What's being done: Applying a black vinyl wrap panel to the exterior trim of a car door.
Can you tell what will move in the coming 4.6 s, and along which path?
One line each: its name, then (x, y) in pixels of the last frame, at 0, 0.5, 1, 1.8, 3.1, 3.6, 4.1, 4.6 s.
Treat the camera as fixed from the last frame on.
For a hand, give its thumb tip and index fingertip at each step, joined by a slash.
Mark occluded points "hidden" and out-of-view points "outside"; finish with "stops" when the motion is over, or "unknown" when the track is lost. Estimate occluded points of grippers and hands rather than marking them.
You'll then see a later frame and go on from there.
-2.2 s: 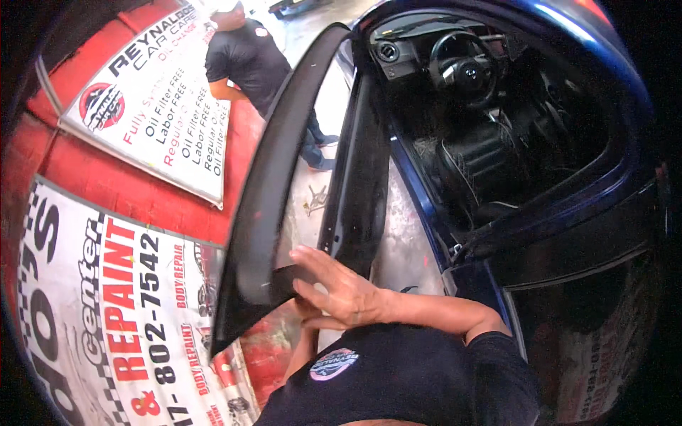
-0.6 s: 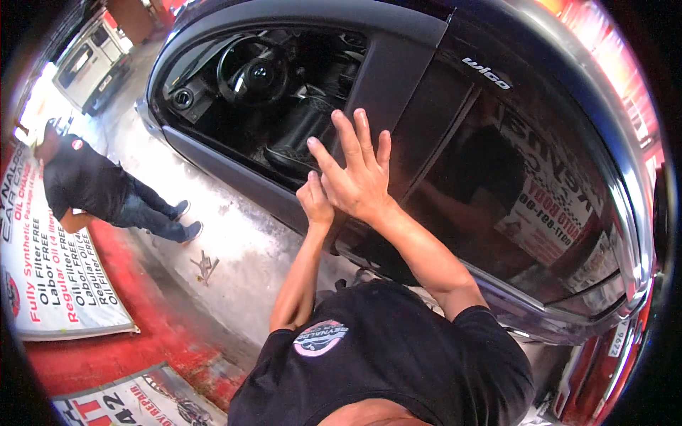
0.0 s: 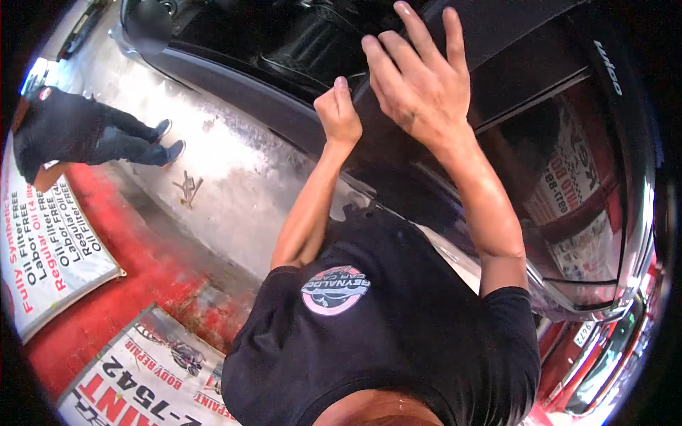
matte black car door: (261, 98) (282, 102) (277, 91) (259, 76) stops
left hand: (339, 79)/(349, 100) (351, 78)/(357, 100) (358, 79)/(362, 95) (338, 162)/(325, 141) (289, 139)/(299, 140) (184, 88)/(182, 84) (168, 68)/(163, 61) (203, 150)/(207, 147)
right hand: (379, 68)/(379, 40) (373, 48)/(370, 32) (405, 56)/(396, 33) (437, 39)/(432, 24) (279, 102)/(275, 74) (296, 105)/(309, 71) (299, 112)/(315, 76) (292, 106)/(309, 73)

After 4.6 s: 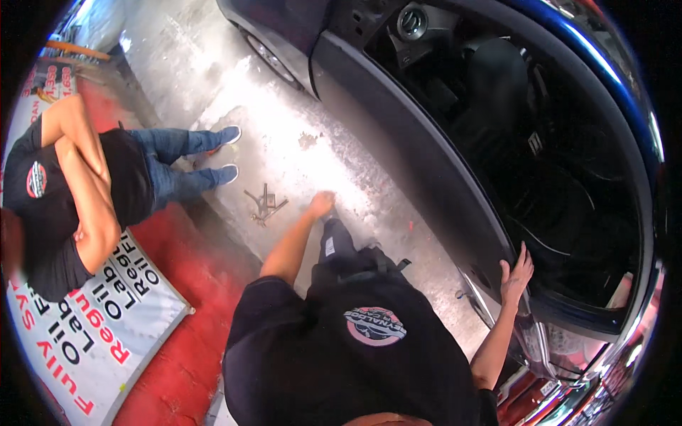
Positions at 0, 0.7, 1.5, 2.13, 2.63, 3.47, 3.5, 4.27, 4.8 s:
left hand: (333, 197)/(333, 191) (330, 227)/(332, 220) (316, 255)/(314, 249) (286, 244)/(285, 238) (298, 220)/(299, 215) (336, 246)/(337, 237) (347, 247)/(350, 236) outside outside
right hand: (504, 259)/(525, 243) (502, 247)/(524, 235) (501, 241)/(522, 227) (506, 247)/(526, 231) stops

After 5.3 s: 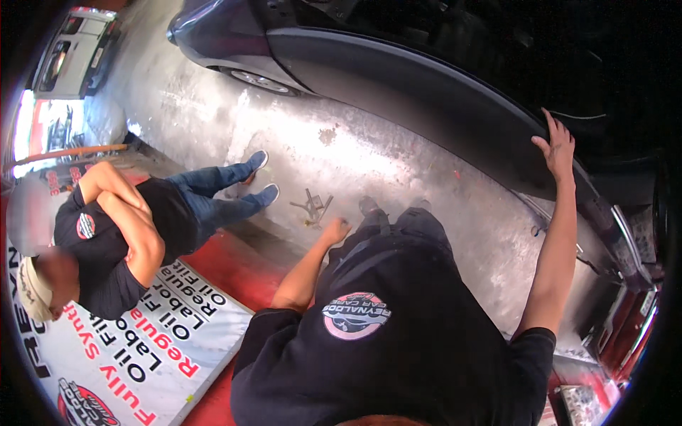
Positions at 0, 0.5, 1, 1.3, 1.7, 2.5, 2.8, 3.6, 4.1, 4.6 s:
left hand: (351, 226)/(346, 222) (351, 192)/(353, 191) (345, 216)/(345, 215) (356, 230)/(355, 228) (398, 217)/(396, 213) (391, 225)/(389, 222) (391, 229)/(390, 226) (371, 272)/(369, 271) (391, 264)/(388, 260) (424, 275)/(420, 272)

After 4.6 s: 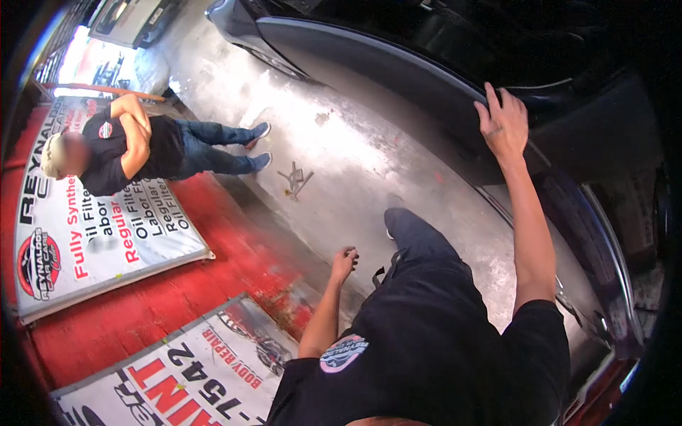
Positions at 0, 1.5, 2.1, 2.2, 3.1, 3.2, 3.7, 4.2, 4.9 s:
left hand: (355, 251)/(355, 248) (515, 182)/(481, 151) (518, 181)/(482, 150) (518, 181)/(481, 149) (515, 187)/(484, 160) (512, 186)/(483, 159) (534, 208)/(529, 194) unknown
right hand: (481, 104)/(489, 83) (619, 156)/(627, 135) (598, 155)/(615, 123) (596, 155)/(612, 122) (586, 153)/(600, 117) stops

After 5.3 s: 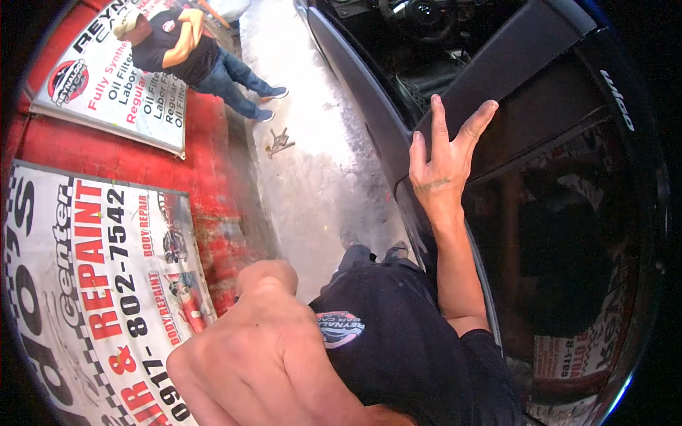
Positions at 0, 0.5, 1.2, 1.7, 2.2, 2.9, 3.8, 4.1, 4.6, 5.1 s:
left hand: outside (374, 217)/(371, 212) (332, 256)/(331, 258) (342, 247)/(343, 248) (338, 253)/(338, 254) (337, 250)/(338, 252) (350, 238)/(351, 239) (354, 236)/(355, 236) (402, 179)/(397, 155) (451, 152)/(433, 100)

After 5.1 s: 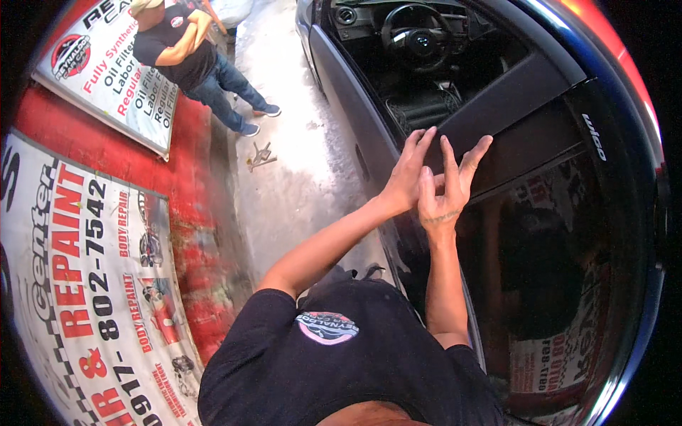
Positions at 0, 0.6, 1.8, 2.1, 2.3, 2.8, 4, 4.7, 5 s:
left hand: (441, 177)/(430, 130) (442, 168)/(432, 123) (428, 179)/(414, 144) (422, 189)/(412, 152) (418, 197)/(409, 162) (408, 212)/(404, 180) (297, 236)/(296, 234) (289, 246)/(288, 246) (308, 243)/(307, 240)

